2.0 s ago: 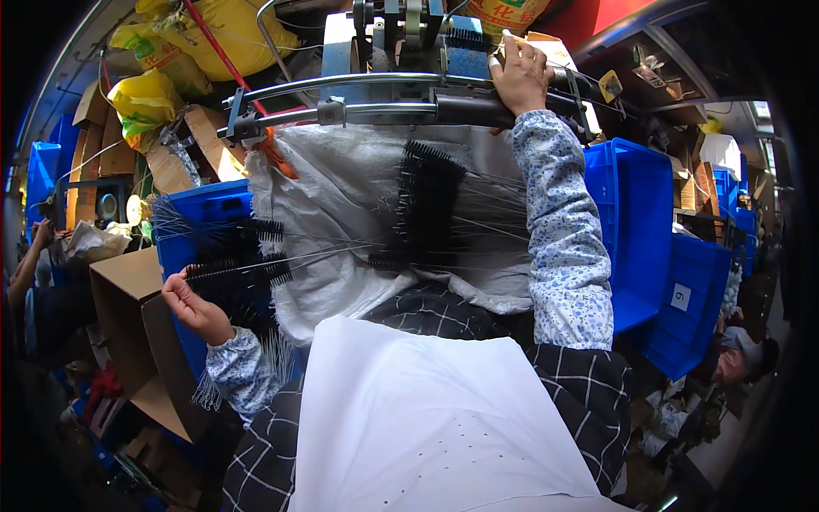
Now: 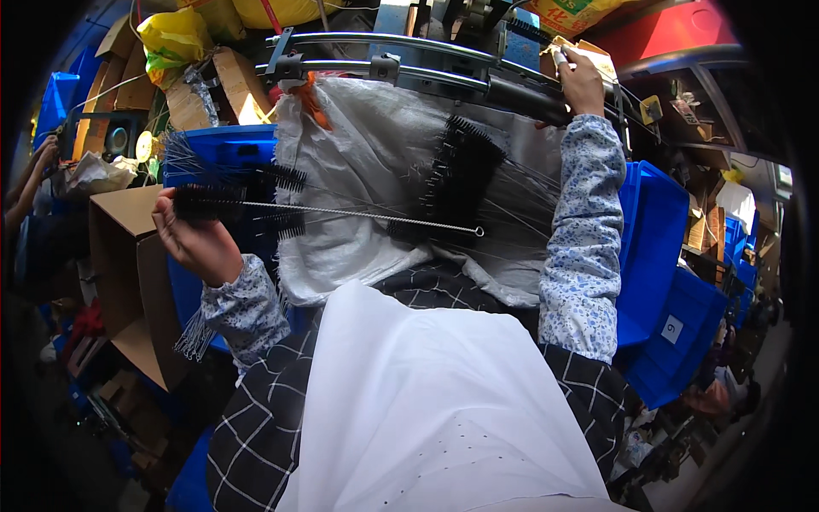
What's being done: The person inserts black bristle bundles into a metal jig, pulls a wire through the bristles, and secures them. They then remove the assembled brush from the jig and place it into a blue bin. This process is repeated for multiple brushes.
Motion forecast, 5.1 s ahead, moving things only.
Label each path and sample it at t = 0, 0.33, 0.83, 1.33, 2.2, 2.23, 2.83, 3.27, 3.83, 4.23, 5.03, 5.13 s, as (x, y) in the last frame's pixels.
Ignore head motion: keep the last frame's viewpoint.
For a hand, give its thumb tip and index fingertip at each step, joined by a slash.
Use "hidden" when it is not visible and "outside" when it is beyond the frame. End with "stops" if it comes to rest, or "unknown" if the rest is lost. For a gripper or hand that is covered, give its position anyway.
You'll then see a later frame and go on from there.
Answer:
black bristle wire brush: (527, 31) (545, 40) (475, 132) hidden hidden hidden hidden hidden hidden hidden hidden hidden
black bristle wire brush: (218, 202) (269, 166) (419, 147) (525, 36) (523, 29) (523, 29) (488, 17) (466, 7) (532, 32) (523, 138) hidden hidden
black bristle wire brush: (284, 178) (284, 178) (284, 178) (281, 180) (174, 201) (176, 202) (170, 205) (189, 190) (206, 181) (276, 153) (526, 38) (524, 35)
black sliding jig handle: (525, 97) (525, 98) (525, 98) (525, 98) (518, 98) (517, 97) (478, 84) (440, 77) (537, 101) (524, 97) stops
left hand: (158, 210)/(167, 192) (209, 157)/(221, 148) (328, 159)/(342, 153) (256, 177)/(261, 178) (143, 211)/(129, 201) (149, 209)/(132, 199) (145, 214)/(129, 206) (144, 202)/(143, 187) (147, 199)/(149, 186) (220, 149)/(225, 140) (256, 223)/(263, 220) (252, 220)/(260, 217)
right hand: (560, 55)/(563, 45) (593, 76)/(591, 68) (463, 146)/(459, 128) (540, 48)/(540, 37) (552, 65)/(569, 47) (551, 65)/(567, 48) (518, 51)/(530, 33) (490, 39)/(497, 27) (576, 57)/(579, 49) (585, 157)/(577, 137) (537, 50)/(537, 40) (534, 47)/(534, 36)

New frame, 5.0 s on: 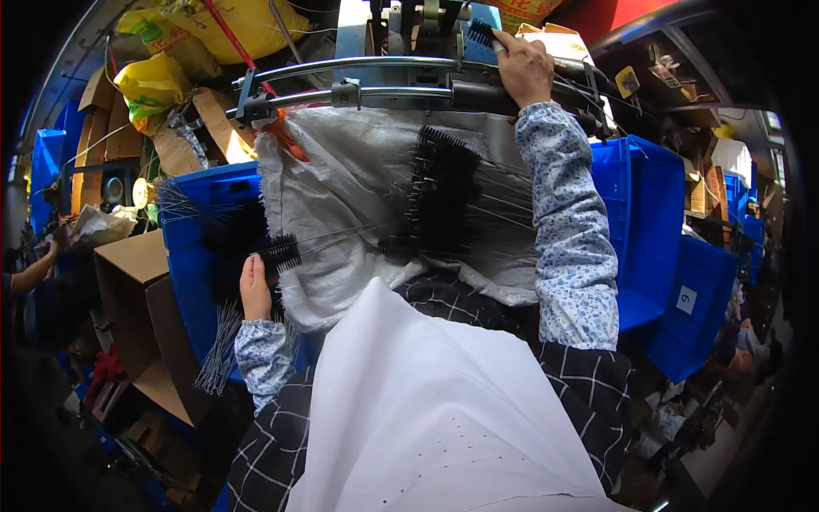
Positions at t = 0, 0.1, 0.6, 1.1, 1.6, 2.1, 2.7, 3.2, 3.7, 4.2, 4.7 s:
black bristle wire brush: (484, 35) (481, 32) (478, 31) (472, 19) (461, 23) (436, 19) (432, 19) (499, 27) hidden hidden hidden
black bristle wire brush: (278, 248) (275, 247) (265, 239) (176, 282) (181, 267) (171, 276) (178, 270) (222, 212) (383, 178) (486, 33) (479, 25)
black bristle wire brush: hidden hidden hidden (284, 249) (284, 249) (284, 249) (284, 249) (284, 249) (284, 249) (285, 251) (214, 249)
black sliding jig handle: (489, 97) (489, 97) (489, 97) (489, 97) (466, 94) (434, 92) (434, 92) (492, 99) stops
left hand: (254, 258)/(261, 254) (250, 256)/(258, 252) (219, 256)/(226, 251) (145, 295)/(142, 285) (141, 288)/(144, 270) (135, 296)/(136, 276) (142, 286)/(144, 273) (174, 215)/(179, 202) (326, 181)/(339, 169) (256, 250)/(262, 254) (179, 263)/(187, 256)
right hand: (498, 44)/(497, 34) (494, 42)/(493, 30) (495, 41)/(491, 28) (496, 39)/(483, 19) (498, 50)/(508, 32) (469, 46)/(479, 27) (472, 45)/(480, 28) (547, 45)/(546, 38) (424, 170)/(420, 149) (500, 44)/(502, 32) (506, 40)/(493, 22)

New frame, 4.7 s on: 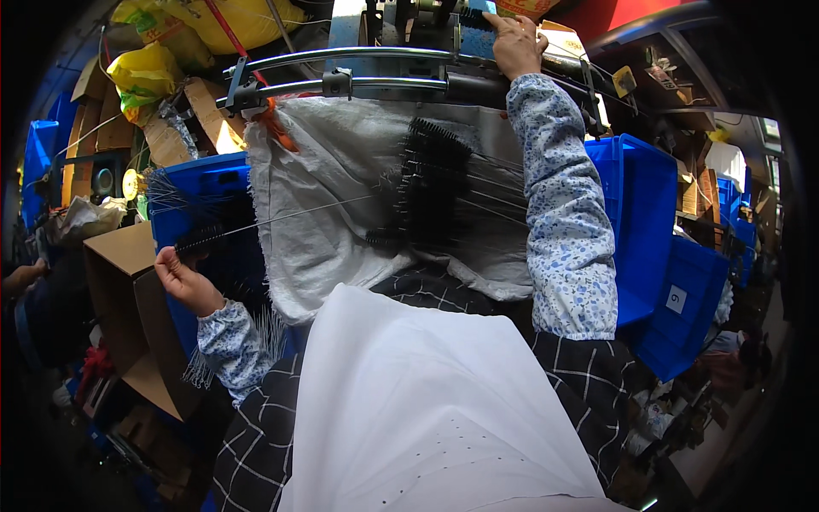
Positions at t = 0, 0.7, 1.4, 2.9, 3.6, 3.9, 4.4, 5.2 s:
black bristle wire brush: (473, 18) (449, 17) (418, 7) hidden hidden hidden hidden hidden
black bristle wire brush: (201, 241) (157, 267) (160, 262) (432, 115) (479, 24) (476, 26) (478, 24) (462, 13)
bundle of black wire brushes: (439, 186) (439, 186) (439, 186) (439, 186) (460, 210) (455, 222) stops
black sliding jig handle: (481, 88) (448, 85) (393, 82) (483, 88) (483, 88) (483, 88) (483, 88) (456, 85)
left hand: (165, 255)/(173, 249) (130, 282)/(124, 267) (130, 281)/(123, 263) (401, 110)/(406, 105) (466, 211)/(444, 193) (456, 226)/(439, 210) (455, 223)/(439, 206) (452, 221)/(440, 203)
right hand: (501, 33)/(487, 16) (485, 41)/(494, 23) (435, 33)/(446, 14) (468, 119)/(462, 107) (494, 38)/(494, 26) (493, 39)/(492, 26) (498, 35)/(489, 20) (491, 42)/(500, 24)

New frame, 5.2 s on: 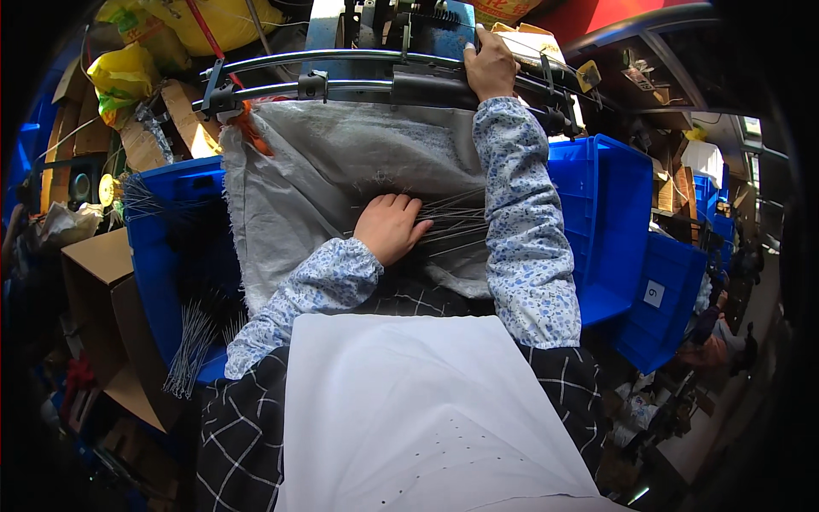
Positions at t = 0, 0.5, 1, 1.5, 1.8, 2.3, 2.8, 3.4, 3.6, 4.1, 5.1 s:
black bristle wire brush: (443, 17) (410, 10) (419, 10) (428, 76) (433, 120) hidden hidden hidden hidden hidden hidden
bundle of black wire brushes: (429, 220) (430, 223) (430, 222) (440, 219) (478, 228) (484, 221) (477, 224) (482, 220) (481, 221) (476, 252) (492, 276)
blue plastic bin: (601, 227) (601, 227) (601, 227) (601, 227) (601, 227) (605, 236) (596, 238) (588, 243) (583, 252) (575, 262) (575, 262)
black sliding jig handle: (434, 88) (397, 86) (412, 87) (463, 96) (463, 96) (463, 96) (463, 96) (463, 96) (463, 96) (463, 96) hidden
left hand: (427, 223)/(416, 205) (430, 224)/(420, 207) (424, 223)/(415, 205) (409, 219)/(405, 193) (434, 221)/(431, 181) (454, 237)/(442, 185) (434, 245)/(434, 186) (433, 237)/(434, 179) (435, 236)/(434, 180) (431, 264)/(452, 226) (438, 279)/(466, 244)
right hand: (470, 46)/(480, 28) (439, 37)/(448, 23) (445, 40)/(456, 23) (530, 45)/(527, 43) (517, 140)/(514, 123) (572, 241)/(592, 242) (582, 261)/(586, 257) (561, 282)/(564, 279) (546, 294)/(549, 293) (543, 263)/(556, 254) (509, 304)/(519, 280)

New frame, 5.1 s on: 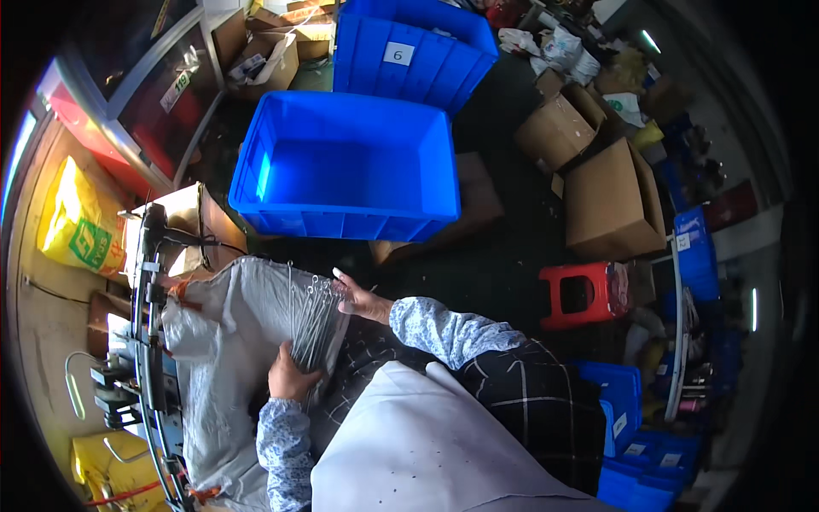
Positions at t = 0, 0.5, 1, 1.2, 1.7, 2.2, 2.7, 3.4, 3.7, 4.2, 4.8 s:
bundle of black wire brushes: (311, 330) (295, 320) (365, 148) (376, 106) (340, 185) (346, 172) (351, 175) (348, 177) (336, 180) (332, 162) (317, 160)
left hand: (321, 374)/(290, 343) (315, 360)/(295, 326) (353, 211)/(338, 147) (347, 102)/(335, 66) (332, 139)/(323, 139) (341, 136)/(340, 145) (358, 150)/(347, 150) (358, 157)/(349, 155) (330, 200)/(323, 183) (315, 265)/(304, 251) (318, 273)/(308, 256)
right hand: (343, 311)/(338, 274) (302, 351)/(271, 301) (346, 169)/(344, 145) (354, 108)/(361, 86) (323, 189)/(330, 174) (325, 185)/(333, 165) (321, 186)/(327, 171) (320, 180)/(325, 165) (328, 168)/(332, 160) (373, 147)/(375, 154) (333, 171)/(348, 162)

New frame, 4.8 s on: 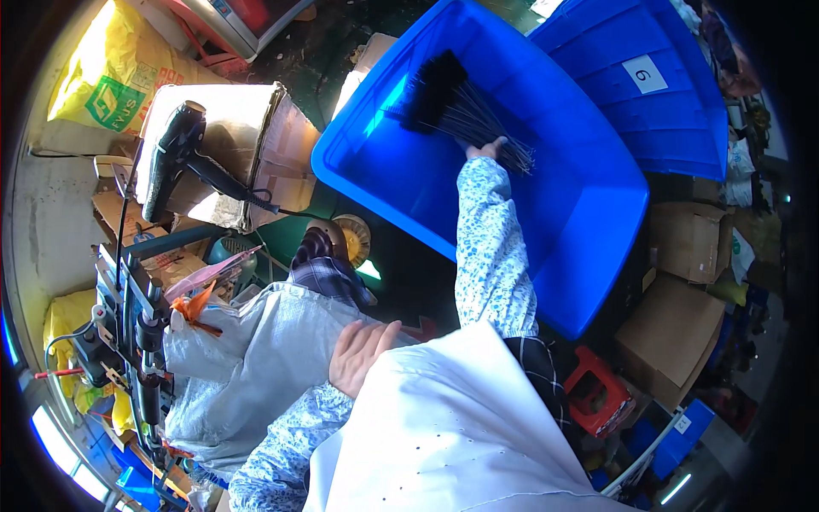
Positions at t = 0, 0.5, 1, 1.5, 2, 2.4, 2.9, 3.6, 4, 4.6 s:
bundle of black wire brushes: hidden hidden outside (337, 473) (346, 462) (341, 467) (340, 462) outside outside outside
left hand: (395, 353)/(393, 322) (412, 344)/(395, 322) (276, 496)/(272, 474) (353, 485)/(346, 490) (366, 479)/(353, 480) (366, 481)/(365, 481) (370, 479)/(371, 478) outside outside outside
right hand: (474, 142)/(497, 140) (448, 134)/(457, 123) (410, 181)/(387, 179) (226, 378)/(219, 358) (255, 385)/(248, 365) (260, 375)/(256, 357) (270, 367)/(266, 349) (249, 380)/(245, 365) (228, 429)/(221, 415) (249, 493)/(243, 486)

